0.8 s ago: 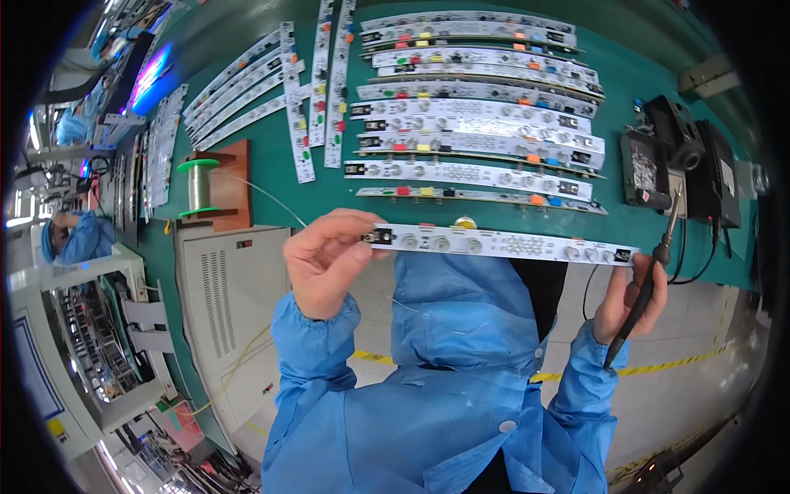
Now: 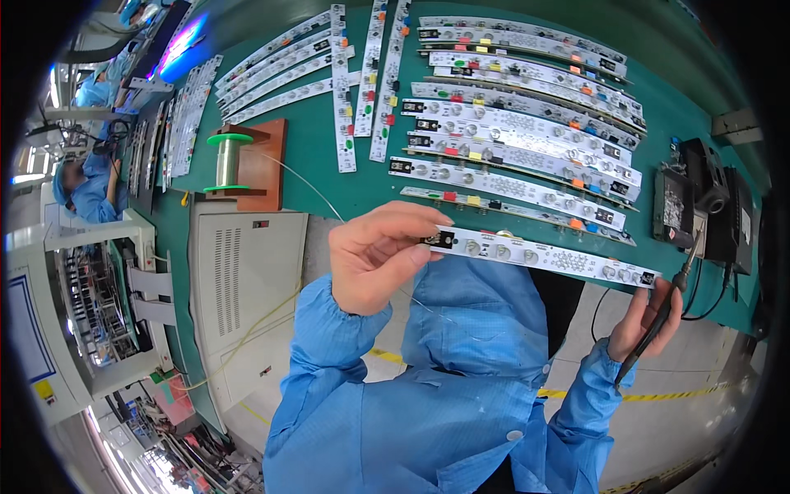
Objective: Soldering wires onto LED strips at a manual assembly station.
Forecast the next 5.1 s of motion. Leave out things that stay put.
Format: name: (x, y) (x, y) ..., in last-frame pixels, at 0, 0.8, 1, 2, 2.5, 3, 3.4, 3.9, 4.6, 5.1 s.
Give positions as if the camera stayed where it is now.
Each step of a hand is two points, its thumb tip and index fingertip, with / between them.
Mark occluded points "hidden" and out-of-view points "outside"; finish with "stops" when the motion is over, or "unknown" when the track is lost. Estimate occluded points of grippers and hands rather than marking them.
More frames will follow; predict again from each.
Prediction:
white LED circuit strip: (543, 257) (559, 255) (568, 253) outside outside hidden hidden hidden hidden hidden
white LED circuit strip: (518, 211) (518, 211) (518, 211) (518, 211) (518, 211) (520, 212) (519, 220) (524, 234) (525, 224) (525, 224)
black-handled soldering iron: (671, 298) (670, 308) (667, 308) (662, 278) (660, 266) (640, 282) (643, 277) (642, 278) (654, 279) (600, 307)
thin silver solder wire: (338, 215) (338, 215) (338, 215) (338, 215) (338, 215) (338, 215) (338, 215) (338, 215) (367, 245) (354, 262)
left hand: (419, 251)/(433, 227) (370, 212)/(381, 189) (372, 202)/(379, 183) outside (402, 112)/(406, 101) (401, 207)/(405, 189) (401, 207)/(404, 198) (402, 202)/(404, 194) (471, 333)/(482, 319) (496, 349)/(497, 349)
right hand: (645, 293)/(674, 288) (634, 312)/(675, 305) (629, 310)/(672, 308) (646, 280)/(672, 263) (644, 255)/(668, 237) (627, 258)/(652, 239) (621, 266)/(647, 249) (621, 270)/(645, 254) (629, 276)/(658, 262) (570, 334)/(598, 303)

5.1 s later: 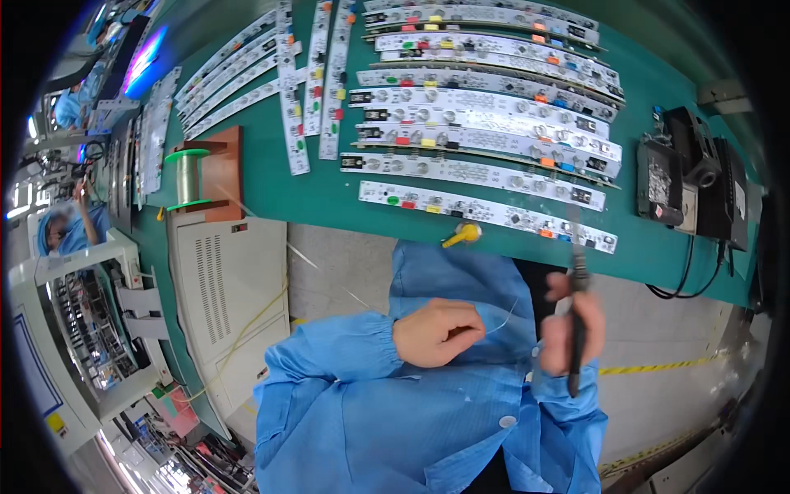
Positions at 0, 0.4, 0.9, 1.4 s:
black-handled soldering iron: (579, 294) (561, 302) (582, 301) (594, 305)
thin silver solder wire: (316, 267) (335, 277) (340, 253) (350, 232)
left hand: (474, 341)/(475, 340) (497, 358)/(499, 358) (519, 333)/(523, 330) (496, 255)/(493, 252)
right hand: (548, 324)/(576, 291) (538, 328)/(567, 307) (546, 317)/(576, 317) (571, 335)/(589, 313)

